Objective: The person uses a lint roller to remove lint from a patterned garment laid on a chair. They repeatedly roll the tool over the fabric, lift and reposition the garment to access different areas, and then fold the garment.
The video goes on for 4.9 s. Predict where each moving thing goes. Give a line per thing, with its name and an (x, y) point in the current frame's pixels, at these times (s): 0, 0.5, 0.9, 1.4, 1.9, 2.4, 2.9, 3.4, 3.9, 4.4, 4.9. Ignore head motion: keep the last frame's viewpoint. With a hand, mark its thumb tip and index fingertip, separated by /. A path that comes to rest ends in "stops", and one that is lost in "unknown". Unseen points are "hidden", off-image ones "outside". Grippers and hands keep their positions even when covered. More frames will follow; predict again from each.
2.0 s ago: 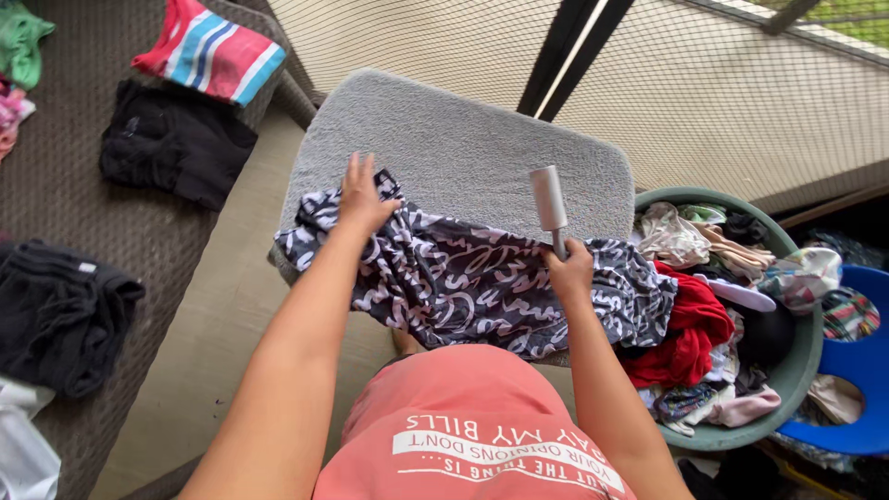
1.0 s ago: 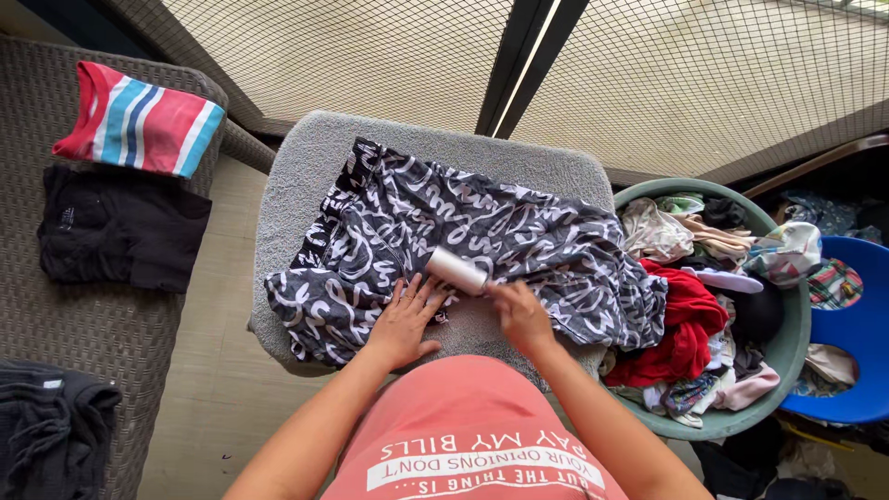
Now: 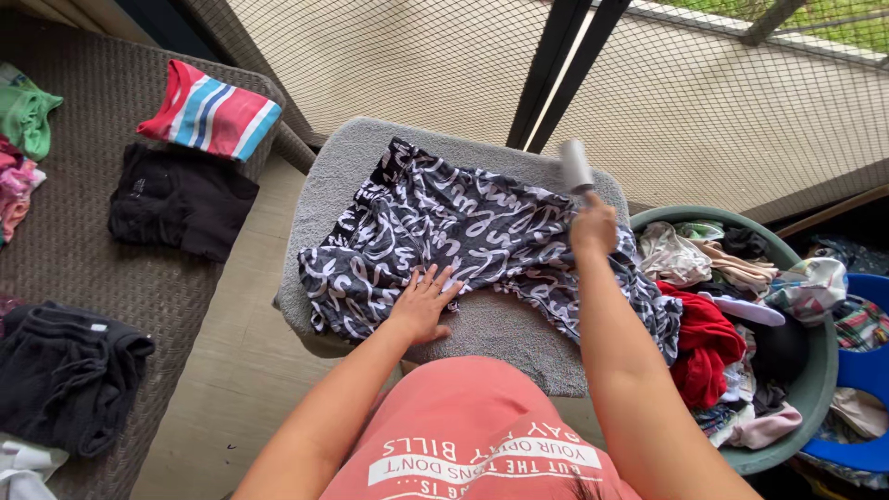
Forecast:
black and white patterned pants: (465, 236) (453, 237) (469, 240) (450, 262) (531, 82) (458, 236) (460, 234) (466, 227) (458, 236) (490, 230) (310, 298)
lint roller: (578, 174) (503, 190) (605, 195) (598, 291) (870, 180) (660, 284) (583, 264) (502, 325) (568, 282) (620, 233) (546, 172)
left hand: (449, 336)/(461, 282) (446, 338)/(459, 285) (451, 265)/(454, 234) (427, 191)/(423, 177) (409, 29)/(414, 16) (375, 306)/(376, 290) (442, 322)/(423, 257) (443, 334)/(422, 258) (423, 285)/(399, 245) (410, 219)/(425, 219) (61, 425)/(67, 405)
right hand: (579, 208)/(582, 197) (528, 230)/(524, 218) (618, 241)/(625, 216) (609, 336)/(618, 329) (743, 226)/(750, 225) (626, 317)/(642, 312) (591, 303)/(591, 290) (529, 368)/(527, 348) (571, 333)/(576, 321) (612, 274)/(624, 262) (552, 211)/(570, 189)

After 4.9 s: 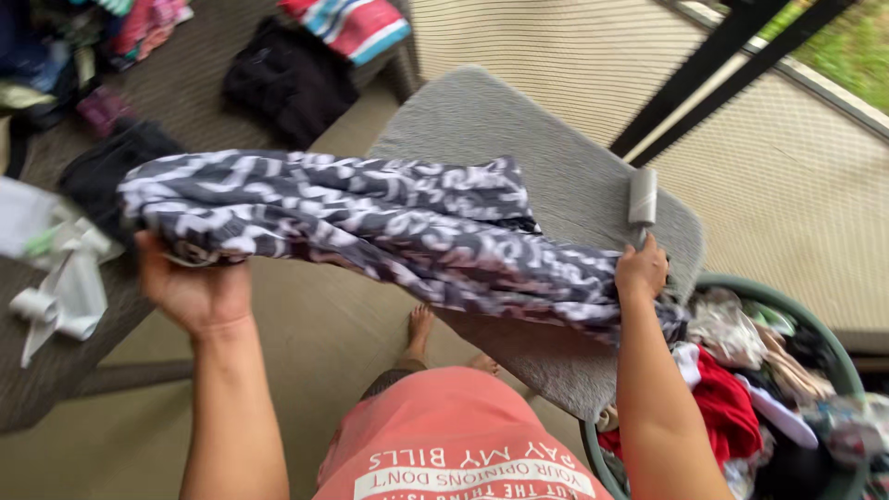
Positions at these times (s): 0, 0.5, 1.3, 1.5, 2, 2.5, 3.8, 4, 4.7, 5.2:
black and white patterned pants: (382, 229) (321, 304) (234, 423) (235, 463) (297, 439) (324, 443) (337, 438) (366, 434) (382, 447) outside
lint roller: (642, 206) (608, 228) stops
left hand: (152, 246)/(163, 231) (79, 326)/(162, 267) (160, 414)/(195, 437) (202, 410)/(219, 429) (270, 404)/(280, 398) outside (301, 399)/(287, 356) (322, 446)/(333, 413) (236, 296)/(256, 300) outside
right hand: (626, 247)/(654, 233) (423, 291)/(422, 260) (259, 401)/(261, 361) (263, 427)/(271, 393) (354, 429)/(362, 411) (358, 435)/(364, 414) (361, 414)/(362, 396) (342, 417)/(343, 399) outside (334, 425)/(327, 405)

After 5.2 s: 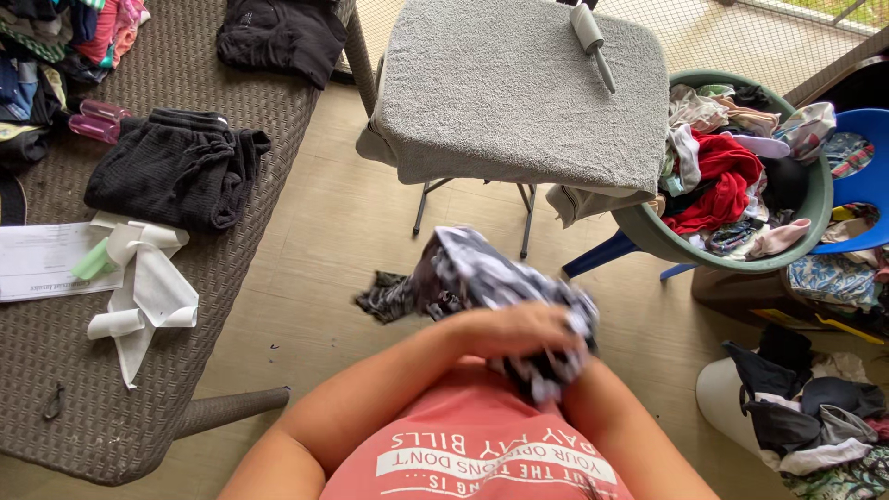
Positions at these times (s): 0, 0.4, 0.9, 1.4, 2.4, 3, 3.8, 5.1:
black and white patterned pants: (493, 289) (475, 230) (464, 281) (444, 250) (438, 250) (489, 242) (507, 141) (641, 24)
left hand: (564, 334)/(570, 337) (494, 256)/(494, 239) (423, 236)/(431, 233) (404, 213)/(432, 224) (377, 209)/(367, 208) (474, 270)/(487, 235) (504, 99)/(516, 33) outside
right hand: (472, 255)/(458, 245) (452, 221)/(438, 205) (487, 251)/(476, 231) (545, 243)/(567, 208) (509, 198)/(507, 180) (554, 199)/(557, 187) (638, 233)/(612, 226) (832, 130)/(845, 130)

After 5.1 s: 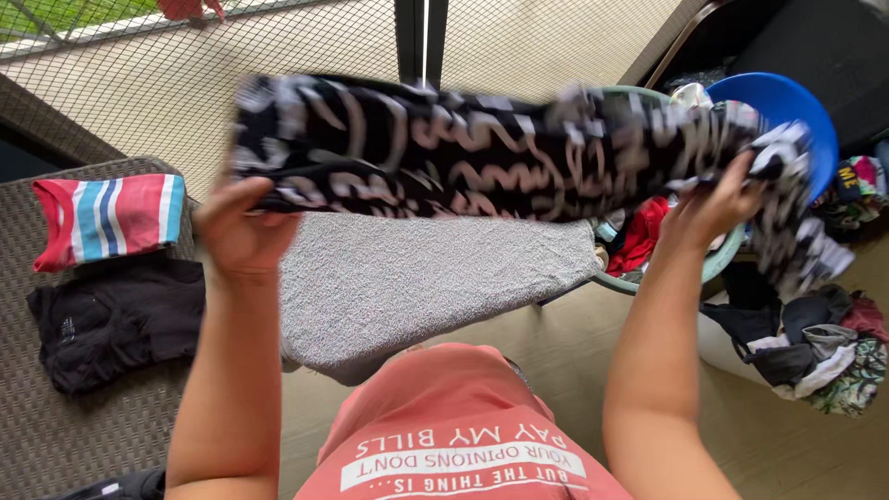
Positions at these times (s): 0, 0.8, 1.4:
black and white patterned pants: (500, 156) (439, 236) (449, 245)
lint roller: (455, 153) (455, 153) (547, 111)
left hand: (268, 186)/(261, 110) (336, 306)/(281, 286) (296, 299)/(279, 311)
right hand: (737, 163)/(746, 153) (607, 177)/(620, 166) (558, 121)/(555, 117)

